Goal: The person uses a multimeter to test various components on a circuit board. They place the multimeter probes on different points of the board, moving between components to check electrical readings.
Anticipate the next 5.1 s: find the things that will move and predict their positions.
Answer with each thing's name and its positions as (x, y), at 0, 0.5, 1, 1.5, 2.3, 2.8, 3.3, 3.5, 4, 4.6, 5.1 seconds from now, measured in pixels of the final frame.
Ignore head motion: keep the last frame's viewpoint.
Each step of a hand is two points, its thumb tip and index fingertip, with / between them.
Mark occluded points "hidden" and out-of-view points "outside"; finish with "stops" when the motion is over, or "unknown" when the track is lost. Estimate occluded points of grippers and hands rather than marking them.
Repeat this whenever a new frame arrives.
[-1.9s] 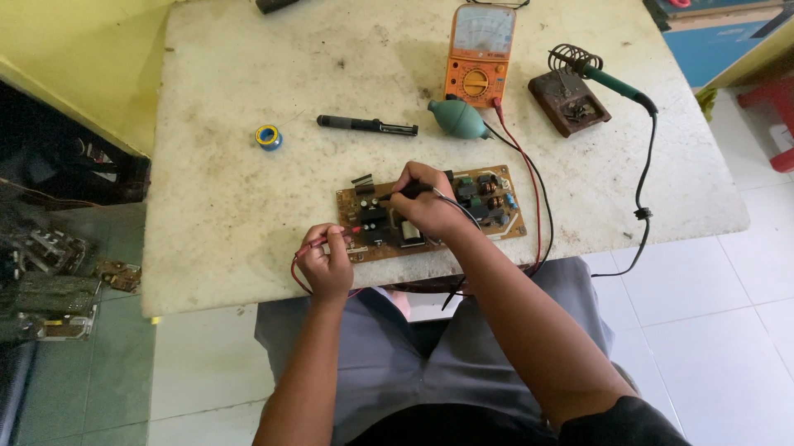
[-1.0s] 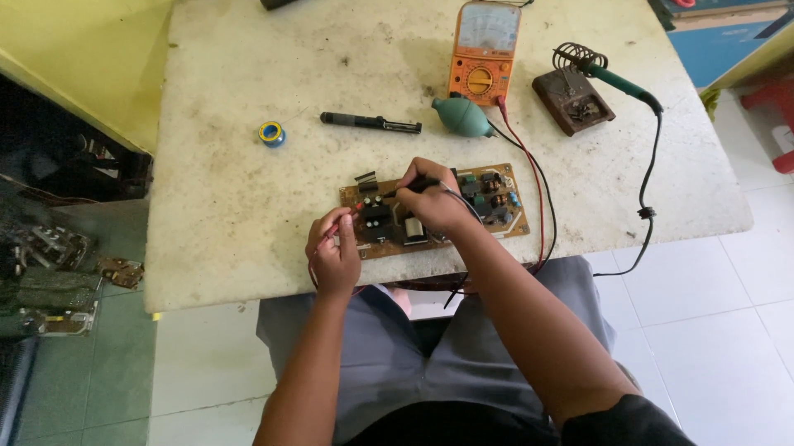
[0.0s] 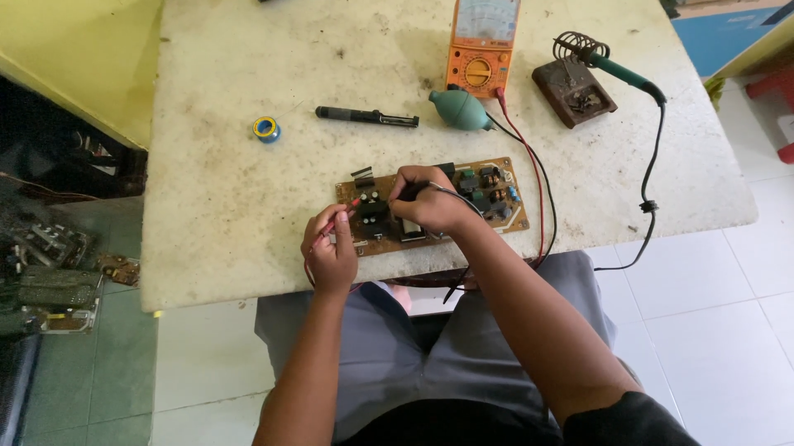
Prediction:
left hand: (341, 214)/(345, 206) (342, 213)/(345, 205) (342, 214)/(345, 207) (346, 225)/(353, 224) (343, 224)/(351, 227) (342, 224)/(352, 227) (342, 224)/(353, 228) (342, 223)/(351, 227) (332, 226)/(343, 223) (353, 215)/(354, 206) (356, 211)/(357, 202)
right hand: (392, 204)/(389, 200) (392, 201)/(389, 198) (391, 203)/(391, 198) (391, 202)/(390, 198) (384, 190)/(384, 184) (384, 189)/(386, 184) (386, 190)/(386, 184) (385, 190)/(387, 185) (389, 192)/(390, 186) (386, 207)/(386, 199) (386, 205)/(386, 200)

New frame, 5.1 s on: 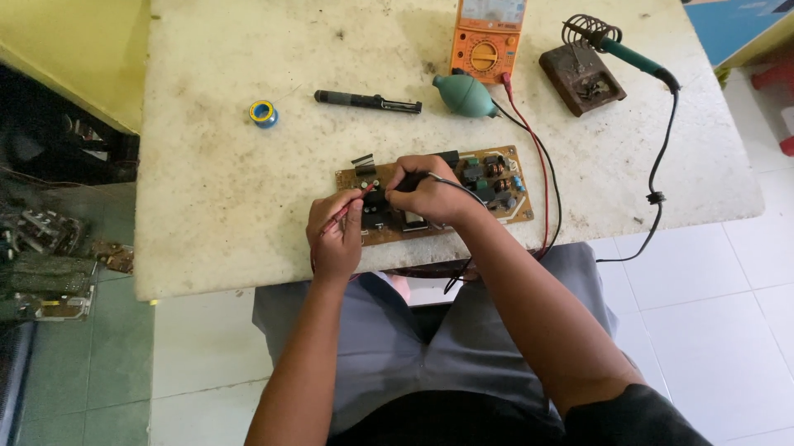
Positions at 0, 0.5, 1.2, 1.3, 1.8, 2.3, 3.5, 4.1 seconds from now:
red multimeter probe: (344, 211) (344, 212) (343, 212) (343, 213) (344, 212) (350, 213) (466, 189) (495, 179)
black multimeter probe: (408, 181) (408, 180) (408, 180) (407, 181) (408, 181) (484, 163) (574, 179) (569, 189)
left hand: (358, 199)/(359, 190) (359, 200)/(360, 192) (358, 199)/(359, 191) (359, 199)/(360, 192) (359, 201)/(359, 193) (358, 206)/(359, 198) (472, 199)/(471, 184) (521, 167)/(521, 161)
right hand: (389, 193)/(389, 188) (389, 193)/(387, 187) (391, 194)/(388, 188) (390, 193)/(388, 188) (389, 192)/(389, 188) (455, 167)/(463, 161) (561, 180)/(566, 182) (556, 188)/(558, 190)

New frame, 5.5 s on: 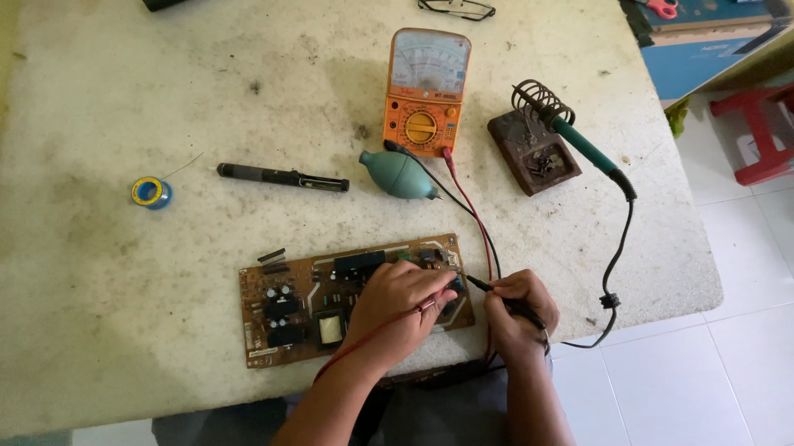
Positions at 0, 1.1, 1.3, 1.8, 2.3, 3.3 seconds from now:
black multimeter probe: (509, 300) (505, 299) (504, 298) (505, 299) (504, 299) (517, 317)
right hand: (496, 295)/(498, 300) (494, 295)/(493, 297) (495, 297)/(491, 295) (495, 296)/(494, 298) (495, 295)/(497, 296) (503, 315)/(507, 317)

